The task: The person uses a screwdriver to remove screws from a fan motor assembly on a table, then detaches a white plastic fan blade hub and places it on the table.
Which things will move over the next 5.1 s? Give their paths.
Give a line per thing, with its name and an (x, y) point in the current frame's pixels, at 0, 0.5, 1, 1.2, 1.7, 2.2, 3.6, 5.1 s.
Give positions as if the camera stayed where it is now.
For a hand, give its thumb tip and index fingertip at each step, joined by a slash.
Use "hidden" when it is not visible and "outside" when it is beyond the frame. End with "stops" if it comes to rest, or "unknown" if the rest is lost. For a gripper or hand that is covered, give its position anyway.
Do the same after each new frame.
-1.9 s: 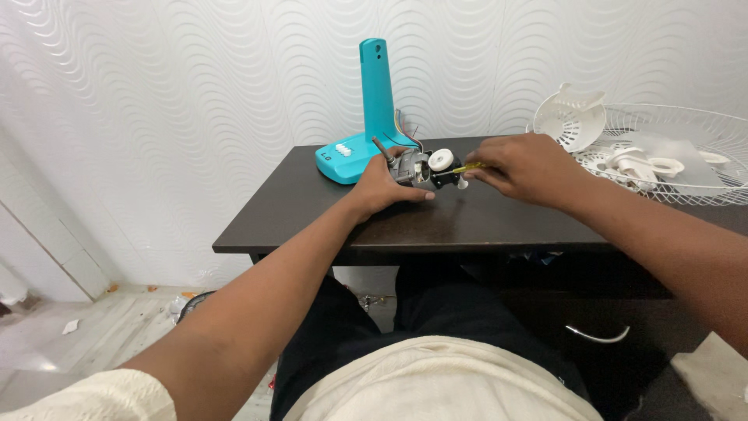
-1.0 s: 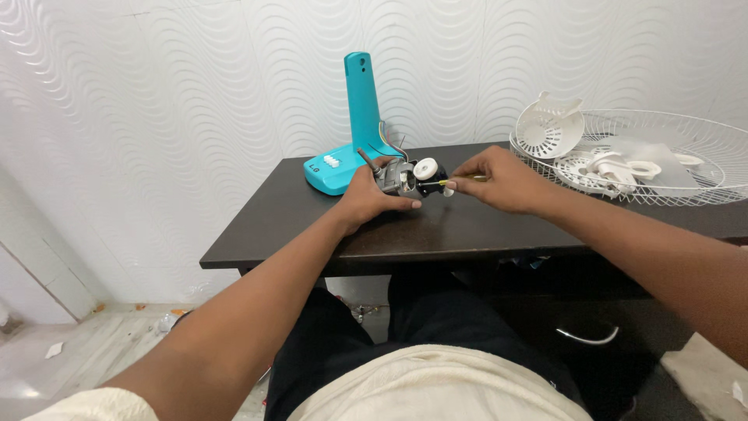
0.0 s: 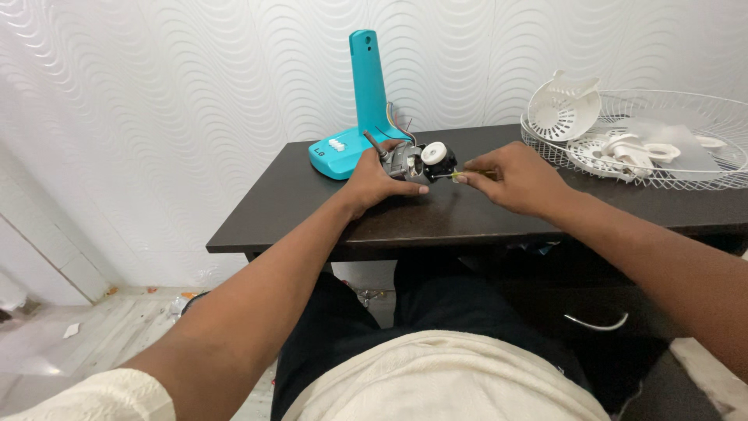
yellow screwdriver: (465, 174) (466, 174) (477, 159) (475, 163) (469, 163) (461, 167) (477, 161) (518, 182)
right hand: (461, 181)/(463, 170) (460, 179)/(468, 176) (483, 171)/(477, 157) (482, 173)/(473, 159) (474, 174)/(467, 159) (465, 178)/(464, 167) (466, 165)/(477, 161) (506, 189)/(522, 172)

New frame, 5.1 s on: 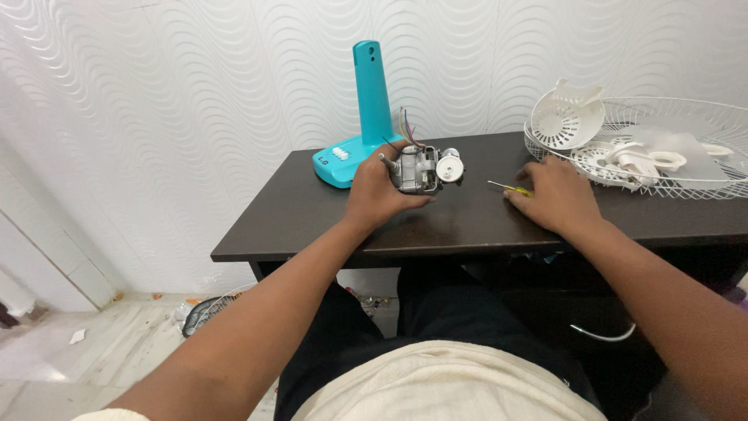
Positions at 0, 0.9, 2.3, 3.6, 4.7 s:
grey metal fan motor: (422, 170) (435, 178) (444, 182) (424, 170) (416, 173)
left hand: (433, 196)/(410, 144) (393, 144)/(400, 151) (422, 181)/(426, 159) (402, 160)/(398, 152) (419, 194)/(410, 168)
right hand: (508, 196)/(525, 180) (456, 176)/(453, 164) (468, 171)/(463, 147) (402, 192)/(446, 168) (430, 212)/(435, 141)

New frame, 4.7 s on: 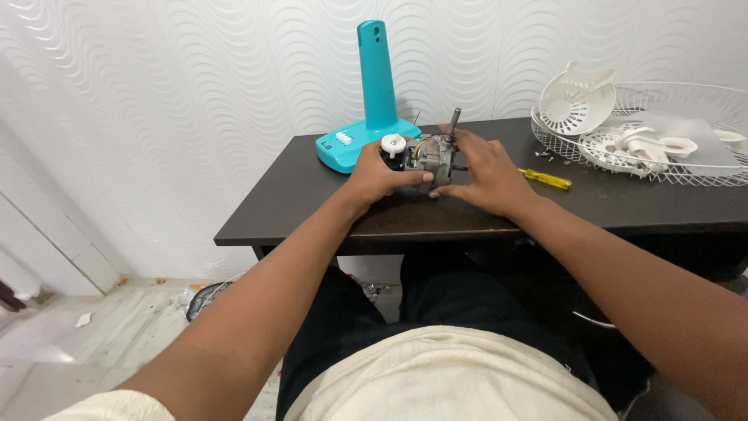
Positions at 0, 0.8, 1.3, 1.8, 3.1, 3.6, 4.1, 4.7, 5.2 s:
grey metal fan motor: (423, 158) (416, 161) (415, 160) (414, 160) (411, 158) (411, 159) (408, 162) (377, 131) (375, 131)
white cup-shaped motor housing: (576, 99) (582, 92) (531, 70) (559, 74) (590, 120) stops
round white perforated plate: (616, 149) (616, 149) (616, 149) (616, 149) (613, 146) (630, 125) (656, 84) (488, 168) (458, 197)
left hand: (426, 180)/(417, 154) (421, 172)/(407, 150) (417, 163)/(402, 148) (406, 145)/(395, 142) (413, 158)/(391, 141) (414, 158)/(389, 139) (409, 157)/(395, 145) (357, 125)/(371, 127) (354, 124)/(368, 128)
right hand: (436, 199)/(442, 125) (619, 98)/(628, 89) (582, 81)/(588, 76) (610, 94)/(635, 87) (608, 157)/(609, 148) (634, 119)/(650, 110) (699, 59)/(695, 56) (506, 106)/(489, 120) (456, 158)/(471, 153)

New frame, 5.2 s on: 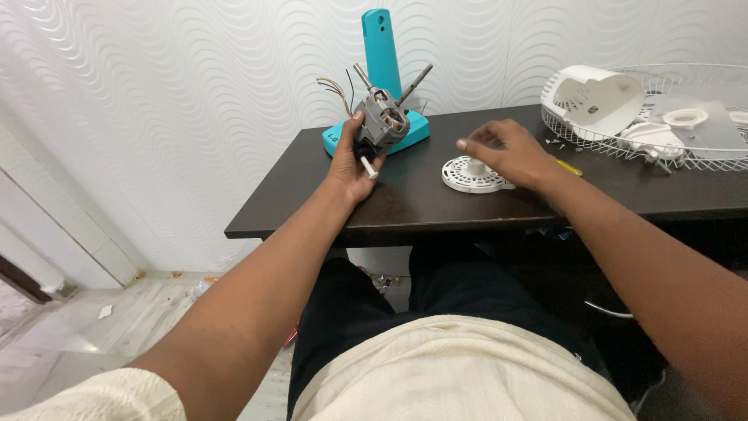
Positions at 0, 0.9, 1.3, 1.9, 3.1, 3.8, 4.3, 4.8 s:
grey metal fan motor: (380, 122) (409, 131) (397, 145) (394, 145) (392, 135) (390, 134) (392, 140) (397, 140)
round white perforated plate: (477, 173) (477, 173) (477, 173) (477, 173) (444, 170) (490, 120) (478, 111) (442, 121)
left hand: (359, 115)/(373, 119) (407, 161)/(403, 116) (377, 129)/(403, 142) (365, 113)/(403, 158) (381, 133)/(383, 129) (380, 127)/(381, 130) (385, 132)/(385, 132) (388, 136)/(387, 132)
right hand: (462, 147)/(477, 142) (415, 145)/(433, 110) (412, 152)/(418, 118) (399, 178)/(401, 136) (435, 195)/(439, 156) (482, 119)/(492, 113) (500, 88)/(471, 105) (443, 129)/(453, 91)

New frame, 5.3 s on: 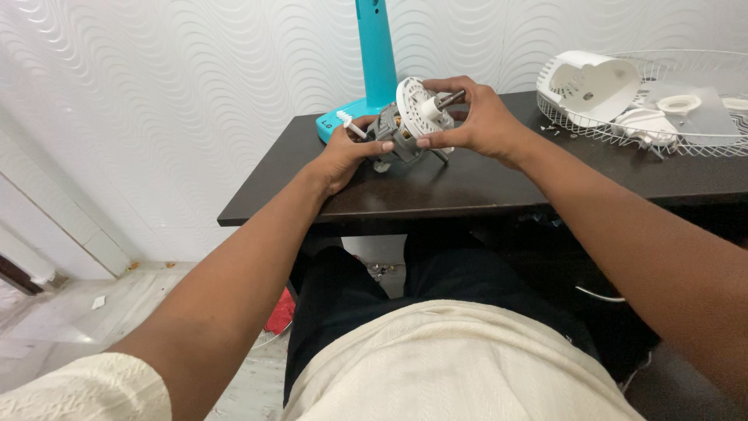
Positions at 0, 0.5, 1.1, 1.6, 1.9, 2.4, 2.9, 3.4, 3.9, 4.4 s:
grey metal fan motor: (396, 133) (395, 131) (397, 143) (402, 151) hidden hidden hidden (404, 149) stops
round white perforated plate: (424, 112) (417, 113) (408, 105) (395, 112) (397, 115) stops
left hand: (392, 147)/(390, 120) (389, 133)/(368, 106) (397, 149)/(383, 103) (407, 154)/(388, 106) (404, 154)/(375, 92) (409, 153)/(389, 89) (409, 152)/(390, 88) (415, 152)/(392, 88) (411, 149)/(383, 86) (412, 150)/(382, 86)
right hand: (425, 150)/(430, 88) (411, 141)/(413, 88) (415, 150)/(396, 82) (410, 157)/(389, 70) (414, 157)/(397, 82) (415, 159)/(399, 80) (412, 162)/(404, 80) (471, 128)/(466, 60) (572, 136)/(561, 127) (539, 132)/(545, 115)

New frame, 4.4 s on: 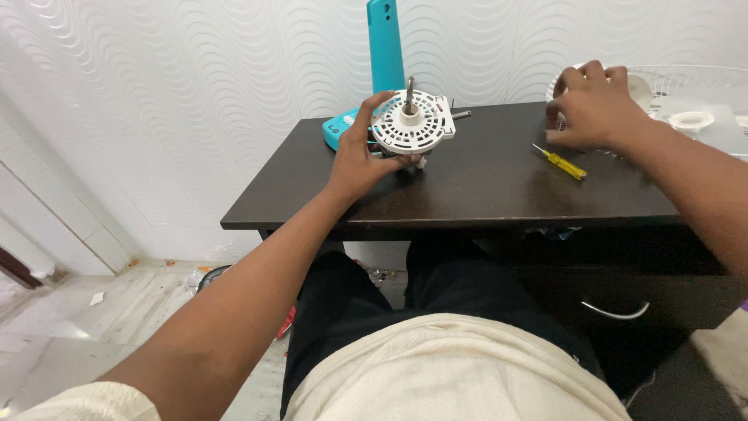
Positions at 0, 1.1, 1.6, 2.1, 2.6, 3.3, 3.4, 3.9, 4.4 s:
small metal screw: hidden (445, 115) (447, 116) (448, 116) (440, 121) (432, 160) (424, 173) hidden hidden
right hand: (550, 144)/(555, 126) (456, 111)/(454, 115) (450, 116)/(453, 118) (449, 119)/(456, 122) (439, 124)/(448, 118) (441, 168)/(452, 158) (432, 181)/(442, 171) (411, 168)/(416, 163) (414, 168)/(419, 160)

